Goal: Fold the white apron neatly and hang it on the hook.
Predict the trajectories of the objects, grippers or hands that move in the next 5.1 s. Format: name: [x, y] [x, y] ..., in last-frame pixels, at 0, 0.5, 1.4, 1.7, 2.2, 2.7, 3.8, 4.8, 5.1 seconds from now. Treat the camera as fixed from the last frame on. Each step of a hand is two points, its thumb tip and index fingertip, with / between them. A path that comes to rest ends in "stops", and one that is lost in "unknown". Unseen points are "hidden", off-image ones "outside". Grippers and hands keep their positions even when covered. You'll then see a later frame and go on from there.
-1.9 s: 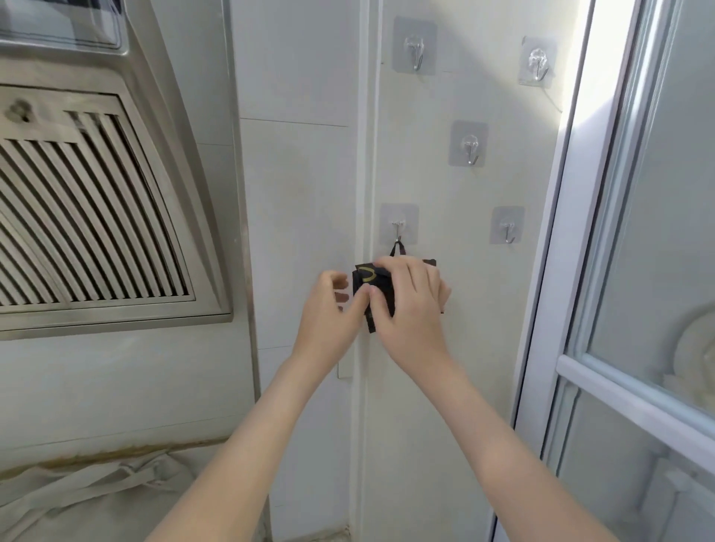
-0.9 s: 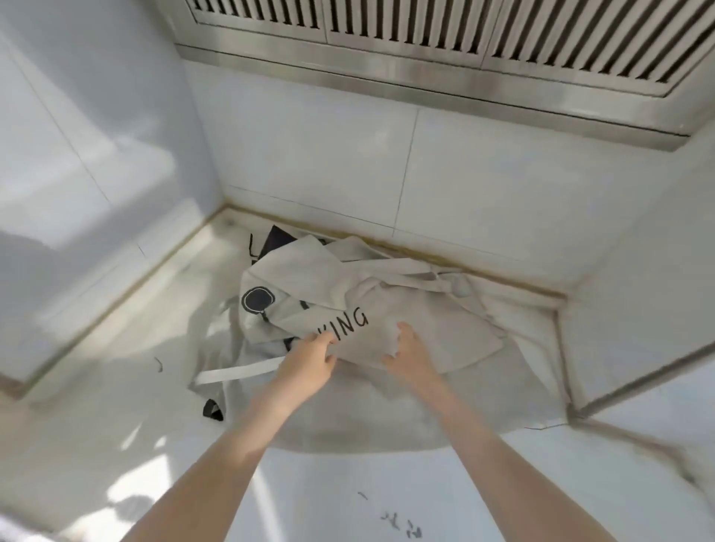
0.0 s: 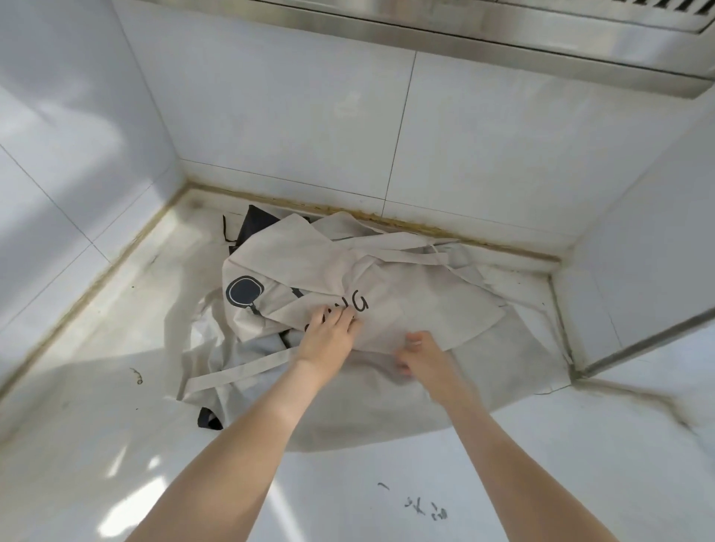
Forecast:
white apron with utensil print: [363, 302] [369, 308] outside outside outside outside outside outside outside
left hand: [327, 355]/[343, 340] [385, 310]/[375, 305] unknown
right hand: [400, 358]/[405, 342] [431, 301]/[418, 301] outside outside outside outside outside outside outside

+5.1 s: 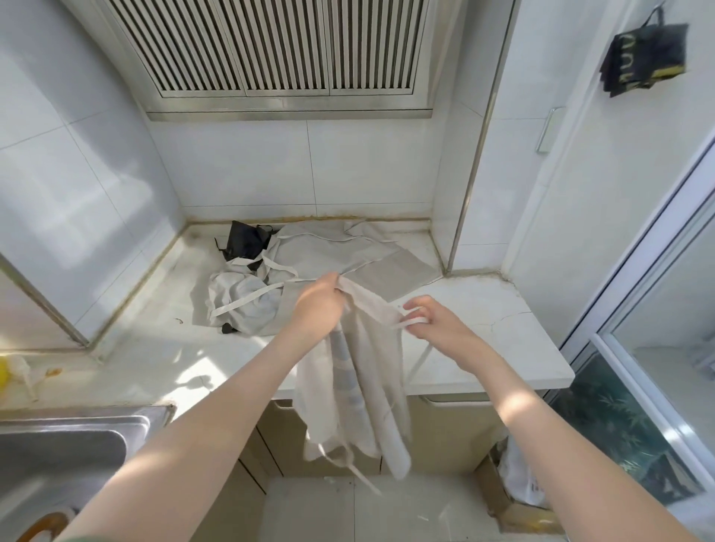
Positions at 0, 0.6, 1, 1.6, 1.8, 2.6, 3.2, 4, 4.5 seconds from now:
white apron with utensil print: [357, 374] [359, 416] [393, 495] [393, 495] [393, 495] [419, 485] [518, 412] [343, 376] [414, 412]
left hand: [326, 289]/[337, 289] [340, 328]/[355, 280] [376, 363]/[376, 357] [376, 464]/[377, 470] [400, 487]/[401, 485] [441, 506]/[427, 487] [450, 413]/[435, 389] [312, 292]/[310, 272] [334, 284]/[342, 281]
right hand: [405, 327]/[403, 312] [364, 327]/[368, 337] [402, 342]/[404, 348] [434, 482]/[435, 475] [438, 502]/[448, 489] [434, 479]/[435, 486] [463, 404]/[465, 404] [402, 254]/[397, 243] [463, 299]/[459, 294]

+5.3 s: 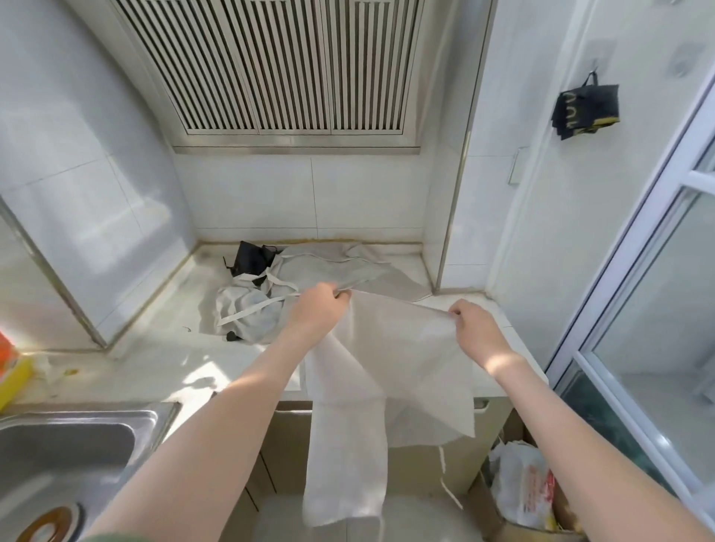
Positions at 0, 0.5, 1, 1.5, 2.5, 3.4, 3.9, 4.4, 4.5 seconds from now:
white apron with utensil print: [380, 380] [367, 391] [381, 394] [378, 392] [384, 433] [368, 410] [330, 396] [341, 312] [347, 295]
left hand: [344, 290]/[335, 309] [351, 343]/[341, 333] [317, 343]/[306, 350] [325, 311]/[326, 342] [303, 398]/[306, 399] [273, 363]/[282, 362] [245, 346]/[253, 348] [267, 268]/[268, 267] [277, 259]/[271, 254]
right hand: [466, 319]/[452, 318] [476, 369]/[468, 364] [469, 317]/[465, 323] [460, 337]/[459, 350] [472, 359]/[465, 376] [452, 357]/[445, 359] [439, 340]/[435, 345] [416, 270]/[415, 271] [409, 258]/[409, 259]

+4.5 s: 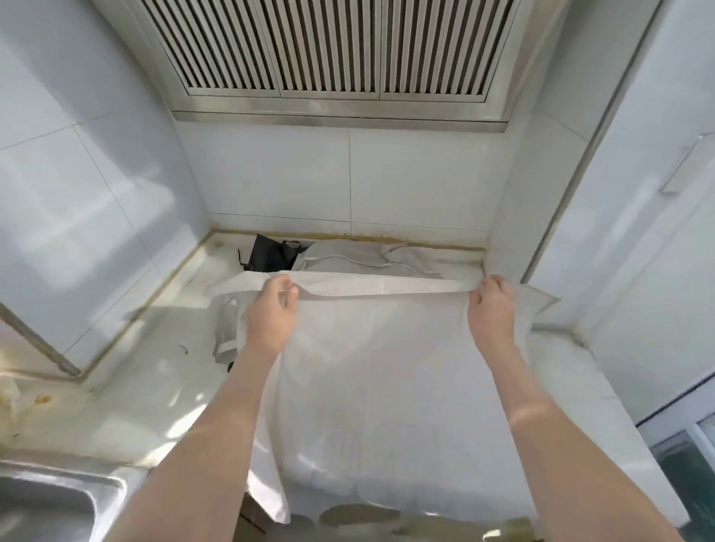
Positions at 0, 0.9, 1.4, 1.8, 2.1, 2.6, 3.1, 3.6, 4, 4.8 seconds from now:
white apron with utensil print: [391, 391] [391, 339] [388, 347] [382, 351] [375, 357] [363, 363] [368, 354] [395, 363] [390, 349] [395, 336]
left hand: [291, 289]/[284, 277] [338, 302]/[333, 276] [346, 326]/[335, 315] [304, 321]/[294, 303] [274, 325]/[250, 334] [271, 341]/[272, 352] [297, 331]/[299, 321] [327, 340]/[343, 333] [307, 304]/[315, 297] [329, 280]/[326, 292]
right hand: [481, 296]/[480, 294] [385, 297]/[385, 290] [358, 312]/[365, 293] [360, 327]/[365, 302] [317, 339]/[320, 315] [296, 356]/[316, 323] [312, 323]/[317, 322] [352, 323]/[348, 318] [322, 305]/[317, 276] [356, 274]/[351, 281]

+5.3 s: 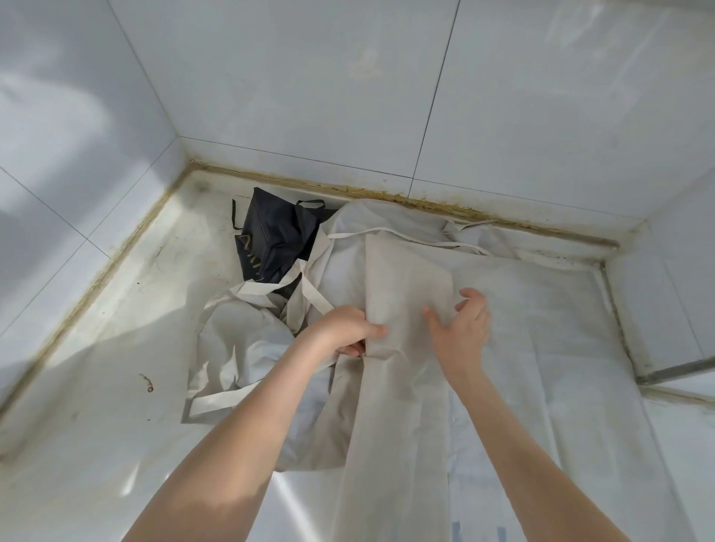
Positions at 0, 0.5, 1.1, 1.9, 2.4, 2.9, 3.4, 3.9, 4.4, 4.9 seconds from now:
white apron with utensil print: [486, 413] [490, 431] [471, 434] [463, 440] [472, 449] [441, 445] [447, 447] [448, 463] [446, 473] [439, 476]
left hand: [387, 328]/[380, 336] [374, 319]/[370, 333] [380, 376]/[379, 346] [496, 429]/[477, 377] [487, 426]/[477, 377] [503, 416]/[482, 383] [473, 398]/[446, 355] [522, 465]/[474, 396] [460, 520]/[479, 423] [433, 395]/[435, 348]
right hand: [427, 313]/[456, 300] [359, 388]/[365, 394] [391, 397]/[400, 370] [588, 435]/[646, 429] [596, 445]/[599, 433] [479, 461]/[472, 404] [553, 518]/[559, 517] [501, 525]/[502, 515] [496, 540]/[479, 516] [533, 403]/[532, 388]

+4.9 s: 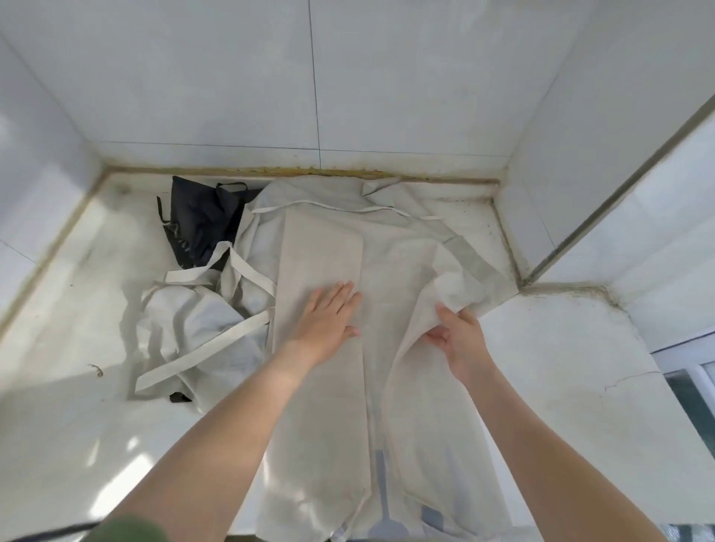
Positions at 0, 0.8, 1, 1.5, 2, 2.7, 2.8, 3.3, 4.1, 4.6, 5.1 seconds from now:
white apron with utensil print: [374, 386] [359, 327] [367, 329] [361, 320] [366, 308] [371, 316] [371, 320] [379, 318] [382, 332] [378, 334] [379, 346]
left hand: [360, 323]/[357, 286] [326, 240]/[341, 220] [349, 226]/[347, 217] [339, 204]/[339, 206] [381, 179]/[397, 203] [372, 205]/[364, 213] [367, 213]/[362, 223] [374, 209]/[368, 224] [371, 230]/[356, 240] [381, 269]/[393, 254] [369, 294]/[367, 260]
right hand: [437, 310]/[435, 299] [390, 247]/[394, 227] [409, 253]/[413, 240] [407, 226]/[404, 231] [400, 200]/[411, 214] [420, 216]/[409, 213] [421, 213]/[410, 211] [416, 182]/[408, 176] [396, 271]/[396, 250] [379, 284]/[389, 255] [446, 299]/[449, 298]

